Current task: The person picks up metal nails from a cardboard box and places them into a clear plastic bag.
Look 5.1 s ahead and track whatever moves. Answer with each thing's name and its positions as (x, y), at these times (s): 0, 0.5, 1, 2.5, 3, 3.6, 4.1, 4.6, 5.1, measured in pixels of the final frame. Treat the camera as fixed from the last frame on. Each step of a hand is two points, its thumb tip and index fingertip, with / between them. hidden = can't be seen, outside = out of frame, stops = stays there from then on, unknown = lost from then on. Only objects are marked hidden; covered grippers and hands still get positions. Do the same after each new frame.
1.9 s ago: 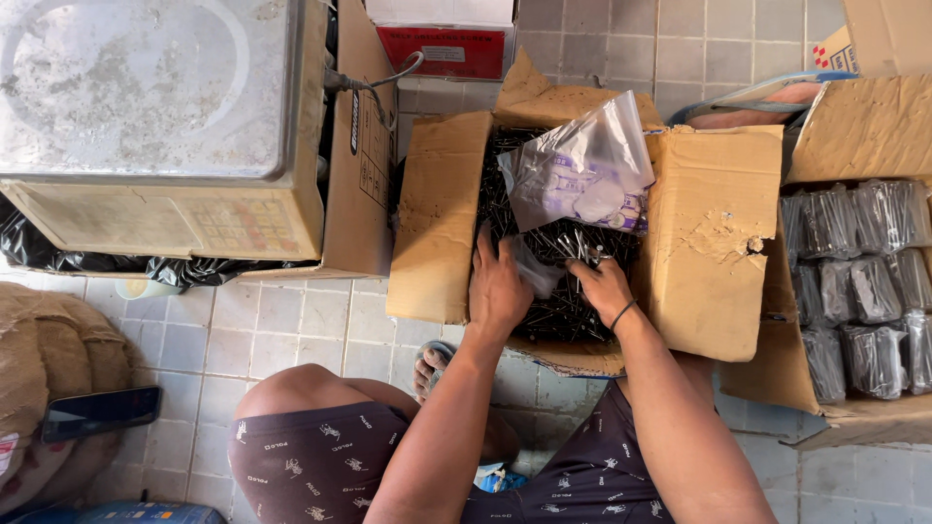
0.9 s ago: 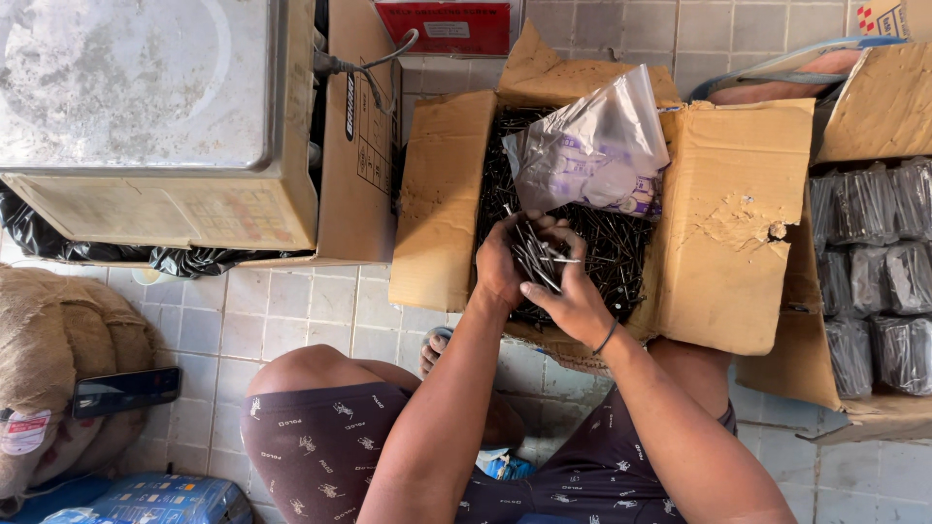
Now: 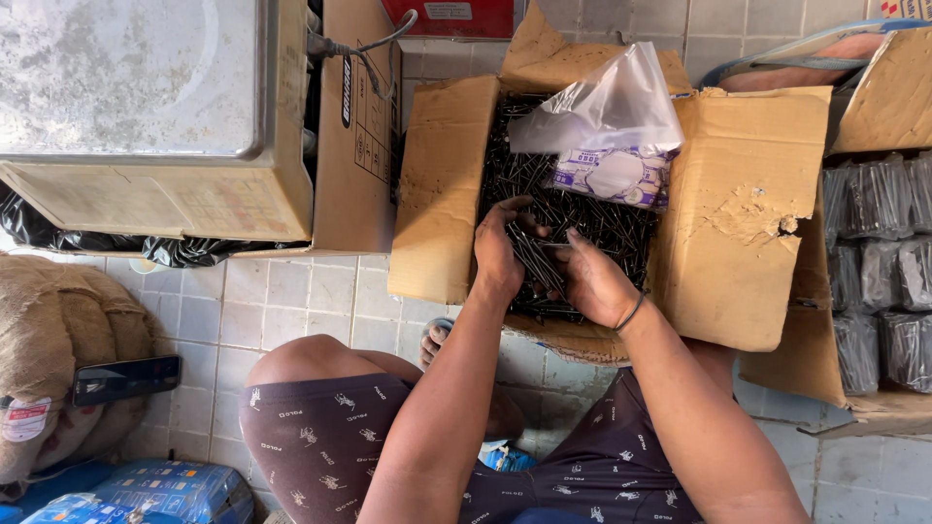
small clear plastic bag with rolled rim: hidden (535, 243) hidden (535, 261) (547, 257) (545, 225) (570, 231) (559, 237) (548, 247)
handful of metal nails: (536, 255) (536, 264) (543, 255) (547, 248) (579, 224) (571, 245) (588, 258) (561, 247) hidden
left hand: (514, 212)/(530, 197) (517, 200)/(531, 220) (531, 197)/(545, 212) (525, 245)/(518, 230) (525, 254)/(518, 239) (543, 250)/(526, 235) (562, 271)/(559, 253) (550, 264)/(547, 257) (526, 250)/(515, 245)
right hand: (561, 224)/(541, 249) (531, 298)/(529, 255) (563, 238)/(545, 236) (530, 283)/(551, 255) (570, 243)/(581, 233) (562, 247)/(559, 246) (580, 236)/(580, 234) (558, 245)/(564, 230) (569, 238)/(577, 225)

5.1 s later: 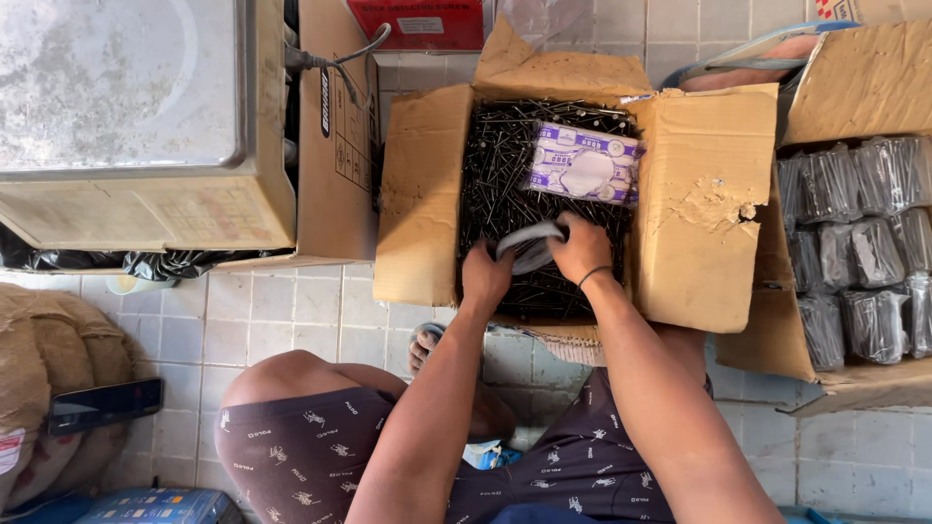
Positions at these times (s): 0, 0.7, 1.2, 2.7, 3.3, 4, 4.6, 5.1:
small clear plastic bag with rolled rim: (530, 246) (525, 237) (523, 227) (521, 231) (522, 229) (513, 226) stops
left hand: (508, 250)/(498, 247) (500, 237)/(485, 233) (512, 241)/(491, 224) (506, 238)/(491, 230) (537, 253)/(532, 250) (520, 222)/(522, 220) (529, 234)/(546, 229) (534, 238)/(526, 232)
right hand: (549, 236)/(556, 224) (566, 309)/(544, 267) (568, 289)/(546, 269) (545, 290)/(544, 284) (578, 285)/(578, 275) (546, 280)/(540, 262) (547, 281)/(523, 267) (532, 289)/(527, 282)

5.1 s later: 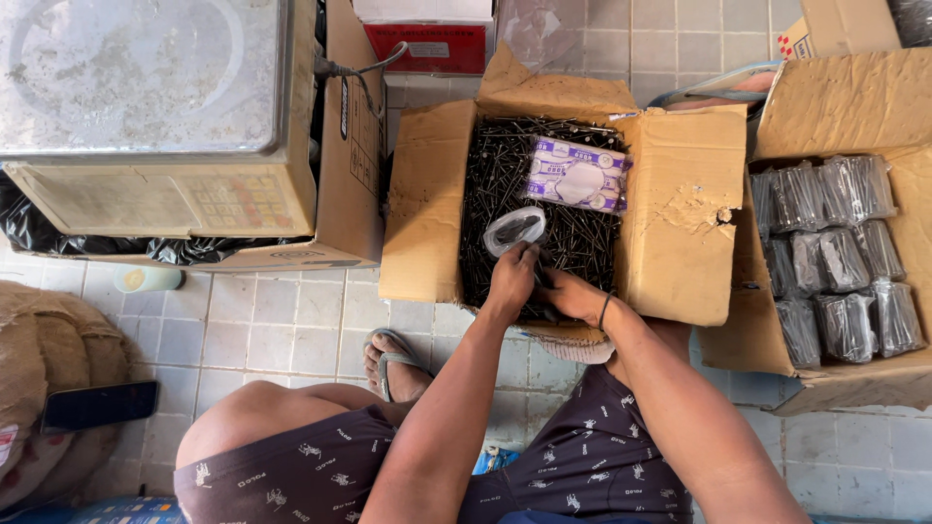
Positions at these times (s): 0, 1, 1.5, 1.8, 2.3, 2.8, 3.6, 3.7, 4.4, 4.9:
small clear plastic bag with rolled rim: (514, 230) (514, 230) (514, 230) (514, 230) (514, 230) (514, 230) (522, 230) (520, 231) (523, 245) (538, 245)
handful of metal nails: (542, 275) (575, 245) (554, 248) (586, 230) (609, 220) (562, 256) (566, 279) (564, 281) (551, 284) (546, 276)
left hand: (534, 241)/(526, 238) (525, 239)/(544, 243) (525, 221)/(543, 231) (541, 222)/(548, 235) (548, 230)/(573, 246) (553, 204)/(548, 222) (509, 215)/(499, 214) (491, 229)/(482, 219) (506, 249)/(498, 243) (521, 255)/(515, 242)
right hand: (531, 292)/(526, 287) (560, 253)/(568, 268) (556, 243)/(547, 259) (590, 226)/(565, 255) (569, 219)/(579, 227) (547, 269)/(549, 284) (543, 266)/(548, 267) (544, 268)/(546, 271) (548, 297)/(549, 290) (544, 274)/(543, 273)

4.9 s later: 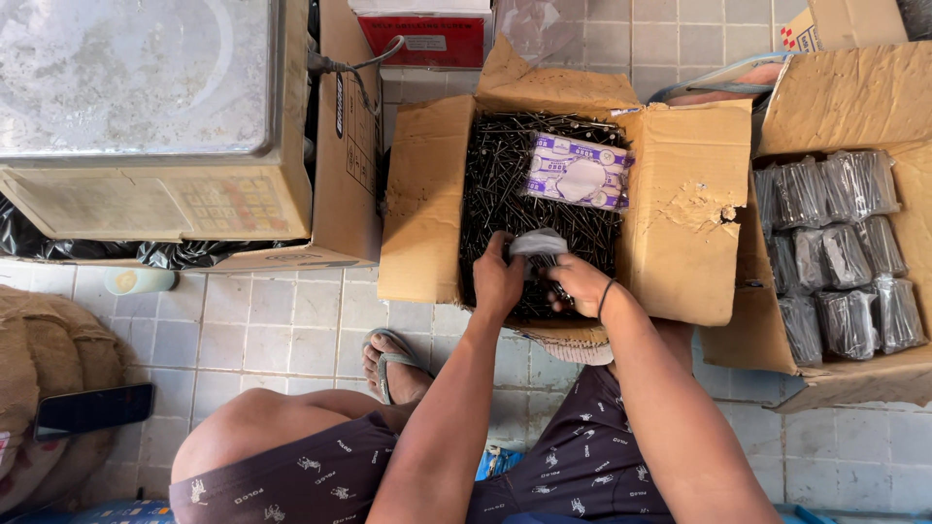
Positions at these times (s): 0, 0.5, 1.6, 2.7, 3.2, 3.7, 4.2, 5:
left hand: (520, 255)/(513, 242) (535, 263)/(533, 248) (517, 261)/(519, 256) (491, 229)/(493, 222) (493, 232)/(496, 225) (498, 232)/(498, 225) (496, 224)/(492, 218) (501, 227)/(499, 222)
right hand: (543, 273)/(542, 273) (544, 252)/(545, 244) (548, 277)/(542, 272) (514, 309)/(503, 285) (513, 292)/(513, 289) (513, 287)/(512, 279) (535, 305)/(529, 287) (576, 280)/(572, 276)

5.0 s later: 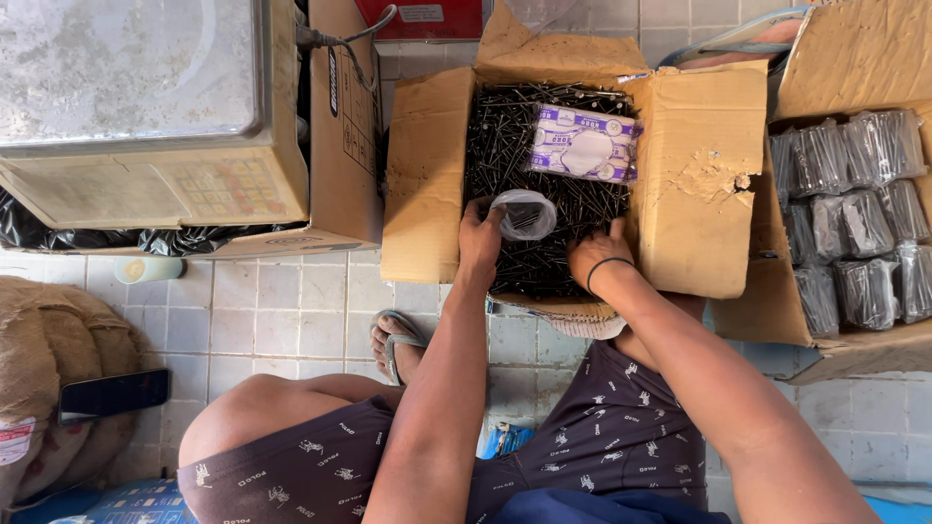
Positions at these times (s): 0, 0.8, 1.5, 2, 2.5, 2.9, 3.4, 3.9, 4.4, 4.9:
handful of metal nails: hidden (576, 250) (583, 223) (554, 233) (568, 253) (593, 236) (613, 219) (600, 204) (528, 216) hidden
left hand: (502, 203)/(500, 198) (510, 189)/(502, 178) (548, 189)/(593, 183) (526, 195)/(557, 192) (561, 209)/(558, 214) (560, 217)/(569, 241) (585, 221)/(593, 261) (588, 224)/(586, 248) (500, 218)/(478, 206) (514, 219)/(506, 217)
right hand: (581, 255)/(577, 251) (597, 260)/(586, 255) (594, 233)/(591, 246) (553, 256)/(557, 236) (563, 264)/(560, 251) (589, 259)/(590, 234) (605, 202)/(610, 208) (583, 207)/(585, 210) (542, 234)/(541, 236) (548, 227)/(553, 233)

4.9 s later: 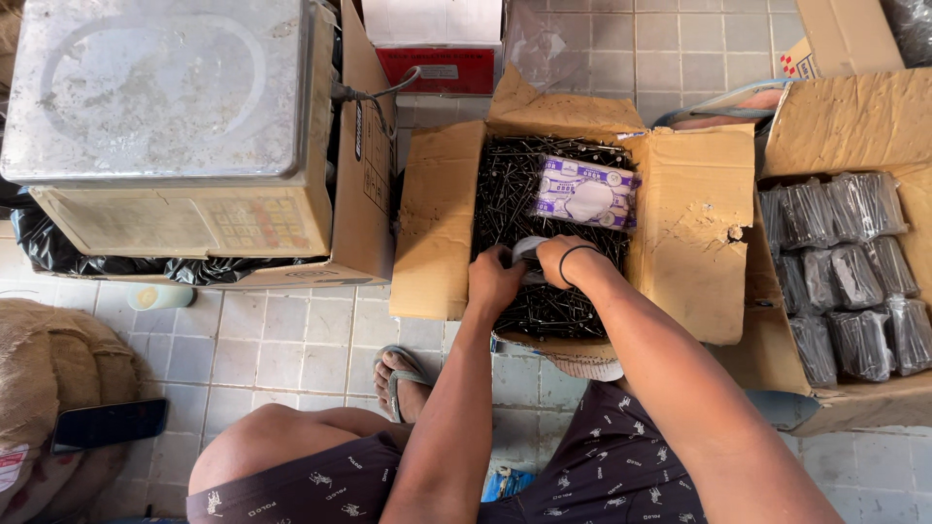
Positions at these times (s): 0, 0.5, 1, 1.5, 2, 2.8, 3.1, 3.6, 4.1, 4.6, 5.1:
right hand: (553, 268)/(558, 274) (530, 260)/(528, 257) (550, 271)/(544, 261) (556, 272)/(543, 266) (531, 280)/(521, 269) (532, 273)/(535, 278) (521, 279)/(524, 268) (524, 276)/(517, 271) (527, 270)/(525, 266) (533, 261)/(533, 261) (560, 256)/(554, 260)

